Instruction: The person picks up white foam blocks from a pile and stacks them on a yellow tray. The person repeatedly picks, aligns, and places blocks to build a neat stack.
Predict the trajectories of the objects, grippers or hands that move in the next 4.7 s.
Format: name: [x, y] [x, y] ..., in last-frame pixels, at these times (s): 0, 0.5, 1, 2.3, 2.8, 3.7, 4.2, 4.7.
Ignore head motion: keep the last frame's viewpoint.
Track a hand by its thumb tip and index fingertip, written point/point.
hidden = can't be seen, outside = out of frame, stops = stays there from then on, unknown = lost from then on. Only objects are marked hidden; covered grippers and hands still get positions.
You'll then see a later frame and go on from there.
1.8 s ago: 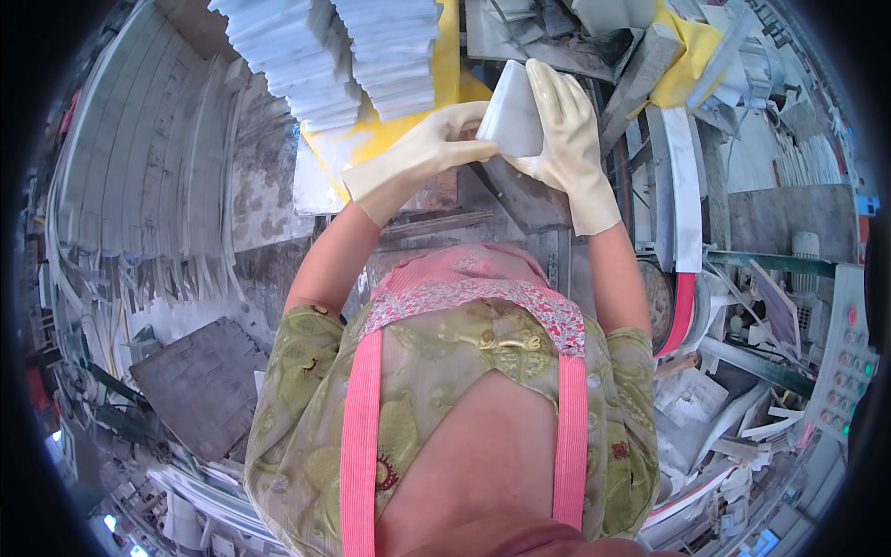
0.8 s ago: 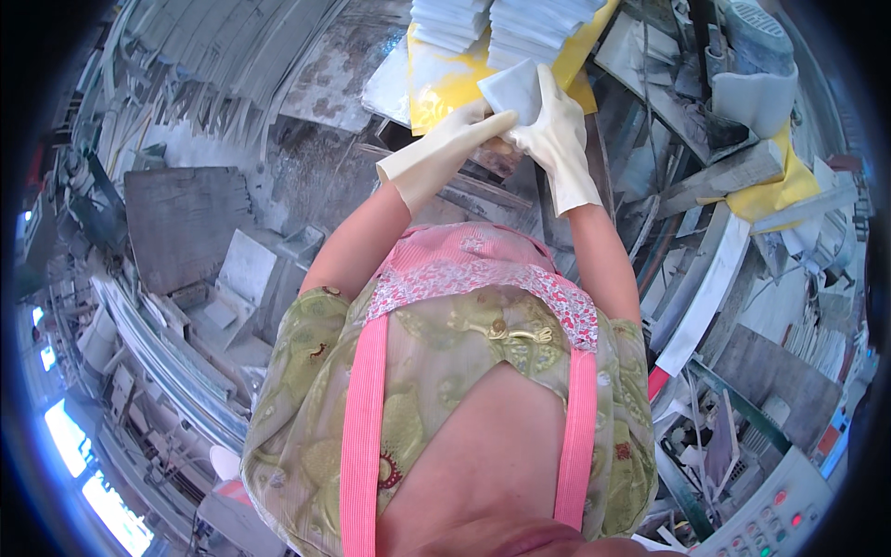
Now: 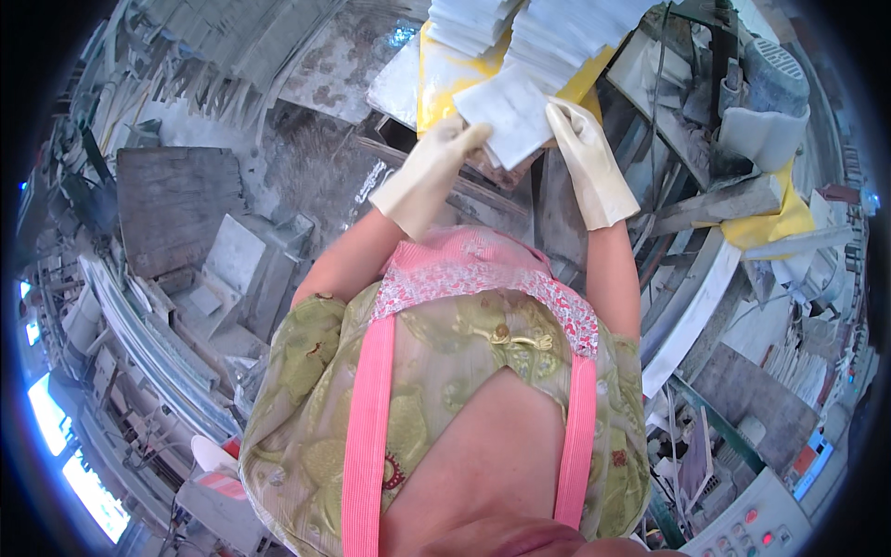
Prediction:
white square tile: [503, 113] [499, 116] [507, 122] [469, 71] [451, 19] [544, 85] [608, 58] outside
white square tile: [512, 124] [510, 126] [516, 128] outside outside outside stops
left hand: [489, 128]/[497, 123] [474, 110]/[487, 114] [492, 116]/[494, 131] [442, 80]/[452, 92] [440, 57]/[448, 37] [524, 120]/[515, 120] [562, 50]/[567, 46] outside
right hand: [543, 108]/[536, 97] [538, 112]/[532, 129] [532, 124]/[532, 137] [759, 10]/outside outside [528, 58]/[573, 44] [727, 199]/[734, 178] [657, 378]/[667, 390]

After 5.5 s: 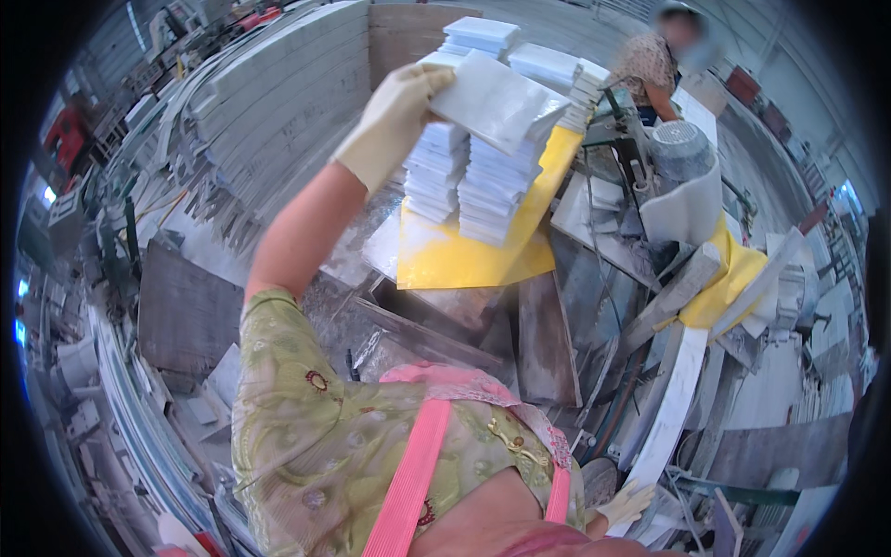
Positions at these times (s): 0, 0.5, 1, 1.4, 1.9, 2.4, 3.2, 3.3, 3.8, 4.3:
white square tile: [491, 100] [514, 79] [520, 90] hidden hidden hidden hidden hidden hidden hidden
small bunch of white tiles: hidden hidden hidden [628, 494] [619, 512] [630, 497] [646, 394] [644, 387] [627, 364] [622, 362]
left hand: [451, 73]/[458, 77] [489, 55]/[487, 60] [494, 66]/[479, 60] [562, 111]/[573, 86] [584, 392]/[600, 390] [593, 413]/[599, 412] [647, 399]/[637, 392] [641, 395]/[635, 389] [640, 349]/[623, 368] [621, 365]/[623, 359]
right hand: [636, 480]/[653, 486] [632, 483]/[650, 489] [629, 488]/[645, 493] [610, 495]/[641, 505] [599, 505]/[643, 509] [604, 500]/[654, 487] [612, 406]/[681, 380] [608, 398]/[678, 372] [594, 376]/[656, 354] [594, 366]/[651, 365]

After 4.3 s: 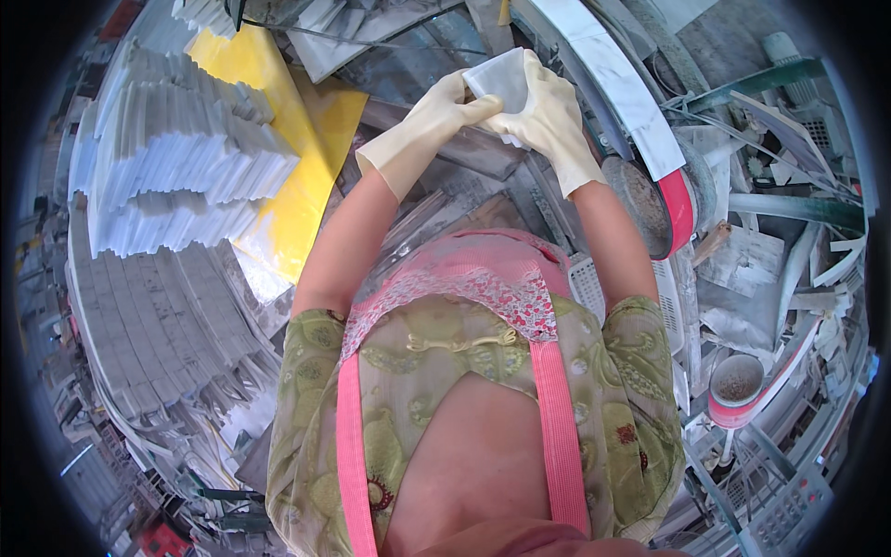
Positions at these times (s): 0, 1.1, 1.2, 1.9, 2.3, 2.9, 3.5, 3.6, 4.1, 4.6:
small bunch of white tiles: [500, 89] [495, 122] [489, 123] [449, 126] [418, 124] [327, 181] [272, 228] [278, 225] [281, 236] [277, 238]
small bunch of white tiles: hidden [669, 163] [669, 163] [650, 138] [647, 125] [552, 108] [277, 214] [279, 215] [267, 233] [274, 235]
left hand: [498, 96]/[498, 85] [486, 115]/[488, 103] [481, 118]/[483, 106] [434, 136]/[435, 118] [396, 135]/[402, 120] [337, 197]/[324, 188] [290, 236]/[278, 235] [298, 233]/[285, 231] [307, 247]/[290, 243] [303, 245]/[288, 245]
right hand: [482, 122]/[532, 56] [575, 134]/[587, 112] [600, 147]/[614, 119] [653, 157]/[658, 122] [634, 143]/[647, 104] [559, 104]/[569, 103] [287, 221]/[296, 206] [285, 224]/[293, 205] [290, 253]/[288, 206] [265, 226]/[260, 209]

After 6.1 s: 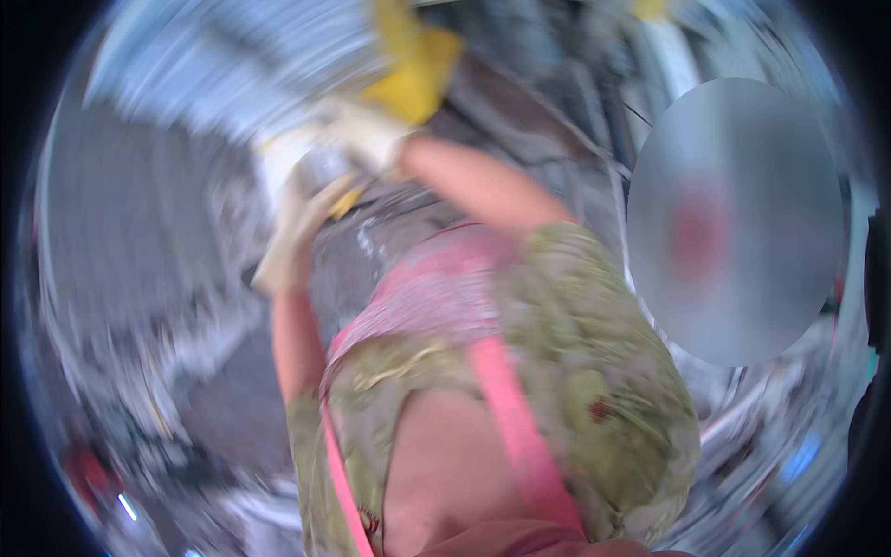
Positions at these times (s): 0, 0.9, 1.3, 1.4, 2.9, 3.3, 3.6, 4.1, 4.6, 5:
small bunch of white tiles: [320, 164] [334, 138] [328, 130] [327, 134] [337, 127] [348, 119] [365, 109] [372, 108] [374, 108] [380, 106]
small bunch of white tiles: [331, 162] [346, 143] [339, 138] [339, 139] [346, 118] [355, 111] [372, 103] [379, 101] [381, 101] [387, 99]
small bunch of white tiles: hidden [685, 168] [692, 179] [689, 175] [385, 101] [364, 106] [381, 96] [388, 93] [389, 92] [395, 93]
left hand: [352, 171]/[327, 153] [348, 115]/[321, 123] [353, 96]/[323, 101] [344, 103]/[315, 108] [362, 120]/[335, 140] [391, 117]/[338, 120] [402, 113]/[337, 110] [408, 115]/[343, 109] stops
right hand: [304, 137]/[308, 127] [671, 172]/[690, 184] [672, 203]/[691, 187] [677, 199]/[695, 178] [370, 115]/[378, 109] [375, 152]/[367, 121] unknown

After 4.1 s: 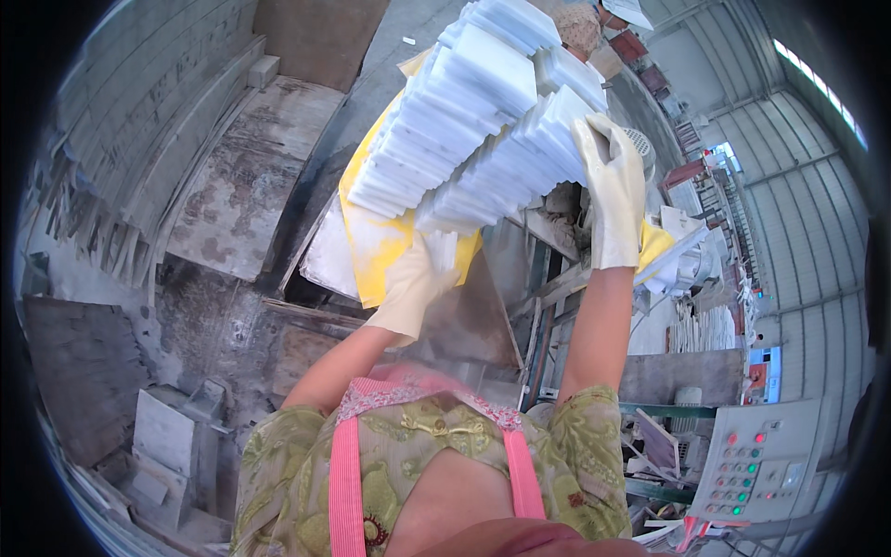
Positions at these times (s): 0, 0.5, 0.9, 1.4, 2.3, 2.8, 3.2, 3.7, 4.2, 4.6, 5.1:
right hand: [572, 127]/[589, 122] [587, 141]/[589, 118] [575, 156]/[580, 96] [564, 159]/[560, 99] [605, 182]/[549, 83] [580, 183]/[558, 96] [569, 145]/[577, 102] [544, 129]/[551, 93] [535, 132]/[539, 95] [547, 151]/[558, 97] [555, 156]/[557, 107]

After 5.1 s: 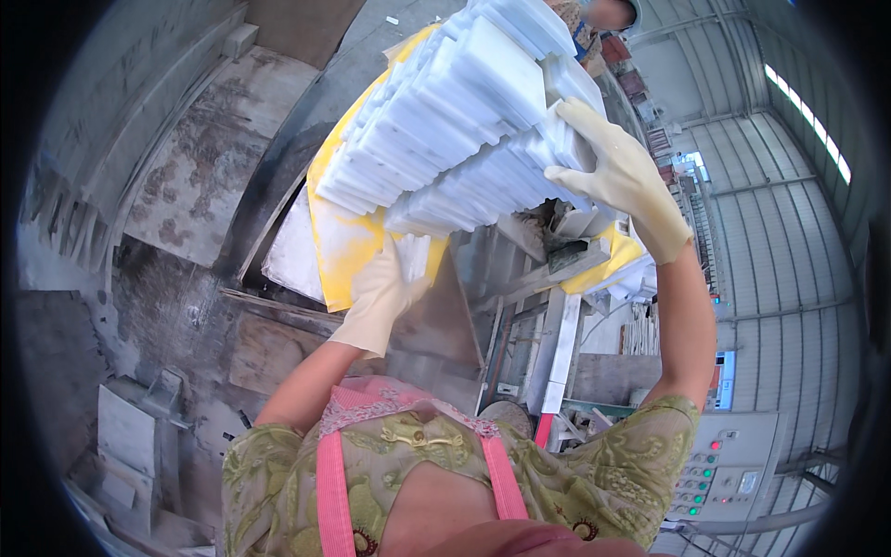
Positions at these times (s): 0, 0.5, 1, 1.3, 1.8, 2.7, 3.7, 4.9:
white square tile: [574, 145] [564, 142] [560, 135] [556, 133] [555, 133] hidden [487, 73] hidden
small bunch of white tiles: [405, 256] [404, 256] [397, 251] [395, 251] [395, 251] [370, 240] [363, 247] [344, 235]
small bunch of white tiles: [414, 256] [412, 257] [406, 252] [404, 252] [403, 252] [372, 249] [373, 250] [349, 243]
small bunch of white tiles: [423, 256] [422, 257] [415, 254] [414, 254] [413, 254] [374, 260] [383, 253] [354, 253]
small bunch of white tiles: hidden hidden hidden hidden hidden [540, 407] [556, 368] [555, 367]
left hand: [426, 281]/[378, 232] [424, 280]/[375, 232] [420, 276]/[377, 231] [421, 276]/[372, 230] [423, 275]/[372, 226] [388, 251]/[356, 210] [387, 260]/[346, 217] [368, 240]/[329, 189]
right hand: [549, 171]/[557, 119] [547, 176]/[560, 109] [562, 187]/[577, 107] [566, 184]/[572, 105] [560, 184]/[572, 105] [520, 421]/[547, 405] [553, 381]/[562, 376] [544, 381]/[555, 364]

